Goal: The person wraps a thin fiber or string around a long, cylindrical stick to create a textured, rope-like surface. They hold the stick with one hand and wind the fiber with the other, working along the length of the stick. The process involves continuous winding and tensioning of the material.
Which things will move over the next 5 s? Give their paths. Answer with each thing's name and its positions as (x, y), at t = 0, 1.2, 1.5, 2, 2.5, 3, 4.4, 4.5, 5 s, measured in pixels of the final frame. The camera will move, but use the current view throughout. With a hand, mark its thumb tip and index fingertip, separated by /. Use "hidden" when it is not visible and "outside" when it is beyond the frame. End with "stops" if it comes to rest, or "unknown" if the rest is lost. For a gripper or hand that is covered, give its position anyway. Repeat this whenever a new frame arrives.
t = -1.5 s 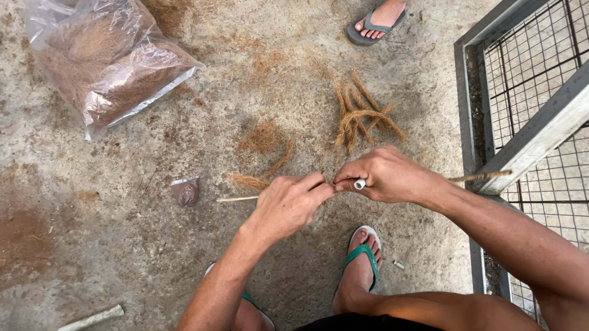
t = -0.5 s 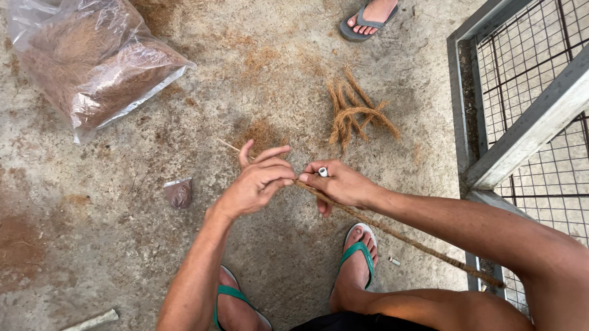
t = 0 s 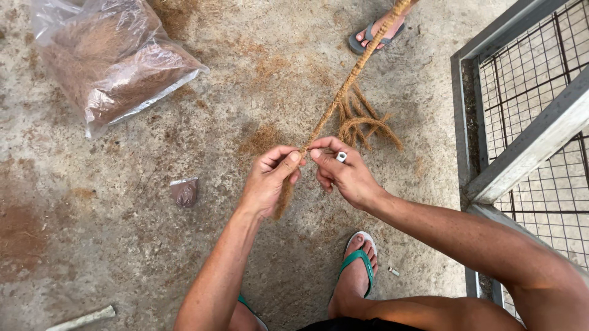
coir-wrapped stick: (335, 105) (339, 97) (353, 101) (361, 107) (373, 118) (363, 168) (301, 83) (310, 81) (357, 81)
small white tube spool of black thread: (341, 156) (351, 187) (336, 195) (338, 198) (334, 212) (358, 183) (338, 164) (346, 166) (371, 161)
left hand: (296, 155)/(302, 154) (312, 155)/(316, 147) (311, 156)/(310, 148) (308, 156)/(308, 145) (316, 159)/(314, 152) (324, 182)/(330, 177) (293, 146)/(295, 135) (299, 146)/(301, 137) (322, 147)/(319, 143)
right hand: (316, 153)/(312, 152) (324, 183)/(327, 174) (321, 190)/(341, 190) (323, 195)/(343, 194) (334, 205)/(339, 201) (363, 167)/(349, 173) (312, 167)/(333, 168) (317, 163)/(337, 165) (334, 151)/(329, 138)

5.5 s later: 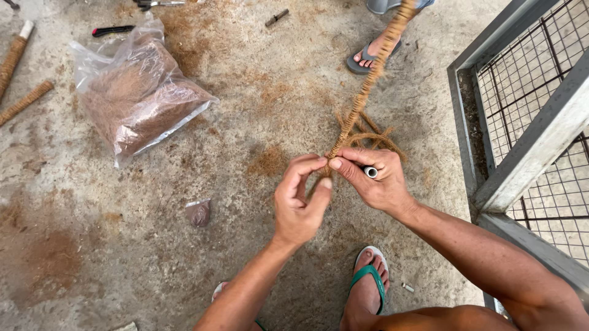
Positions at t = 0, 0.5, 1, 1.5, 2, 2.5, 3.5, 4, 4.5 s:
coir-wrapped stick: (358, 106) (332, 97) (302, 95) (288, 83) (292, 79) (248, 107) (248, 119) (274, 115) (256, 106)
small white tube spool of black thread: (371, 172) (369, 152) (337, 146) (322, 140) (328, 140) (312, 164) (313, 199) (313, 189) (315, 170)
left hand: (329, 179)/(325, 164) (310, 157)/(330, 151) (287, 162)/(297, 155) (274, 153)/(291, 154) (268, 155)/(281, 148) (248, 178)/(263, 176) (257, 204)/(257, 198) (264, 196)/(259, 194) (242, 195)/(242, 179)
right hand: (336, 167)/(332, 158) (331, 160)/(322, 153) (302, 155)/(293, 145) (290, 146)/(280, 142) (294, 147)/(284, 143) (273, 178)/(267, 163) (276, 199)/(267, 183) (269, 197)/(264, 182) (272, 178)/(270, 165)

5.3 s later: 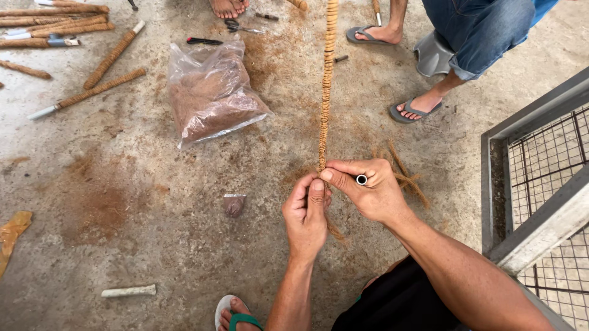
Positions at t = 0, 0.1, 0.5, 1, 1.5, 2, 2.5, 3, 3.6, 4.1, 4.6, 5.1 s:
coir-wrapped stick: (325, 113) (324, 113) (323, 121) (316, 118) (349, 120) (348, 125) (330, 126) (307, 124) (345, 121) (339, 124) (325, 126) (313, 122)
left hand: (319, 184)/(324, 175) (319, 185)/(324, 176) (318, 184)/(322, 177) (314, 181)/(316, 176) (318, 181)/(316, 179) (323, 188)/(313, 175) (315, 186)/(318, 184) (307, 181)/(308, 179) (326, 187)/(320, 184) (313, 187)/(328, 185) (316, 188)/(324, 186) (311, 181)/(309, 178)
right hand: (327, 177)/(323, 166) (327, 177)/(324, 166) (328, 177)/(323, 168) (327, 180)/(320, 168) (327, 179)/(321, 168) (330, 178)/(321, 170) (334, 175)/(322, 159) (328, 180)/(323, 155) (331, 175)/(329, 168) (328, 185)/(319, 183) (331, 179)/(323, 174) (328, 176)/(319, 160)

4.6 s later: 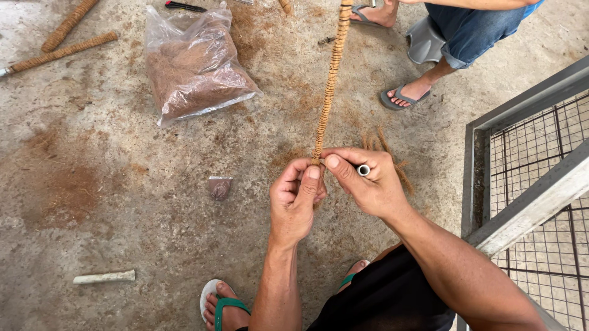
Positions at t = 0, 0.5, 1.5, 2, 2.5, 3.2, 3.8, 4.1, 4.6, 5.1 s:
coir-wrapped stick: (327, 105) (314, 101) (339, 102) (339, 102) (347, 108) (315, 104) (350, 104) (339, 106) (333, 105) (350, 102)
left hand: (314, 171)/(321, 168) (309, 163)/(307, 160) (317, 172)/(323, 162) (316, 168)/(311, 165) (309, 170)/(322, 162) (308, 164)/(309, 160) (321, 168)/(316, 164) (314, 170)/(323, 160) (318, 170)/(319, 169) (322, 169)/(315, 166)
right hand: (331, 162)/(322, 156) (329, 158)/(319, 141) (330, 164)/(324, 154) (327, 167)/(319, 153) (330, 168)/(315, 164) (335, 157)/(323, 135) (327, 163)/(322, 155) (331, 168)/(323, 158) (328, 166)/(320, 151) (326, 164)/(314, 155)

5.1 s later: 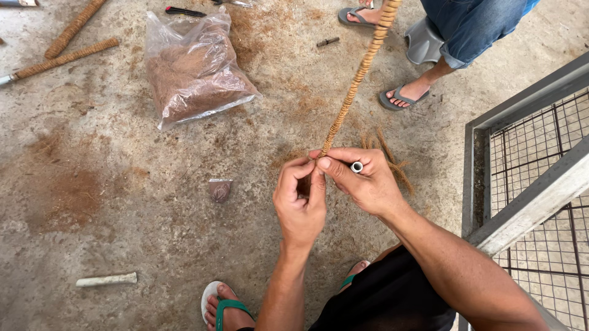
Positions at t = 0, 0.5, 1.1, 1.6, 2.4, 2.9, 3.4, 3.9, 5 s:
coir-wrapped stick: (348, 103) (322, 102) (312, 90) (340, 91) (316, 90) (328, 90) (347, 84) (338, 96) (351, 93)
small white tube spool of black thread: (357, 166) (354, 173) (350, 170) (353, 170) (352, 167) (345, 170) (354, 165) (359, 167) (352, 167)
left hand: (320, 169)/(313, 166) (313, 173)/(325, 164) (312, 166)/(318, 165) (315, 168)/(311, 163) (312, 170)/(317, 171) (307, 167)/(306, 160) (314, 167)/(309, 161) (303, 168)/(315, 166) (313, 167)/(312, 162)
right hand: (324, 164)/(313, 156) (322, 172)/(310, 168) (323, 162)/(316, 141) (317, 168)/(314, 158) (324, 162)/(312, 153) (314, 167)/(307, 156) (318, 163)/(312, 154) (324, 168)/(314, 165) (320, 167)/(313, 156)

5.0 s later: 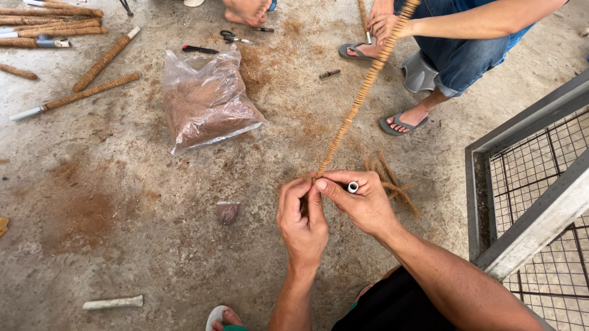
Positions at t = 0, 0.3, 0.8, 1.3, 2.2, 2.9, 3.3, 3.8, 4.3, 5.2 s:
coir-wrapped stick: (349, 120) (336, 117) (324, 119) (334, 119) (244, 166) (251, 144) (245, 146) (230, 186) (247, 162) (284, 148)
small white tube spool of black thread: (352, 187) (356, 184) (351, 185) (344, 188) (313, 213) (321, 212) (314, 213) (302, 228) (306, 211) (318, 187)
left hand: (316, 187)/(315, 182) (318, 193)/(315, 184) (317, 192)/(319, 191) (321, 192)/(318, 188) (307, 252)/(294, 233) (296, 314)/(288, 280) (282, 310)/(284, 289) (278, 314)/(281, 288) (281, 299)/(285, 283) (280, 288)/(282, 282)
right hand: (323, 187)/(316, 177) (326, 183)/(317, 178) (325, 182)/(310, 174) (318, 188)/(307, 182) (299, 222)/(310, 228) (302, 216)/(311, 219) (292, 220)/(302, 224) (291, 236)/(303, 238) (289, 221)/(298, 231) (298, 194)/(297, 208)

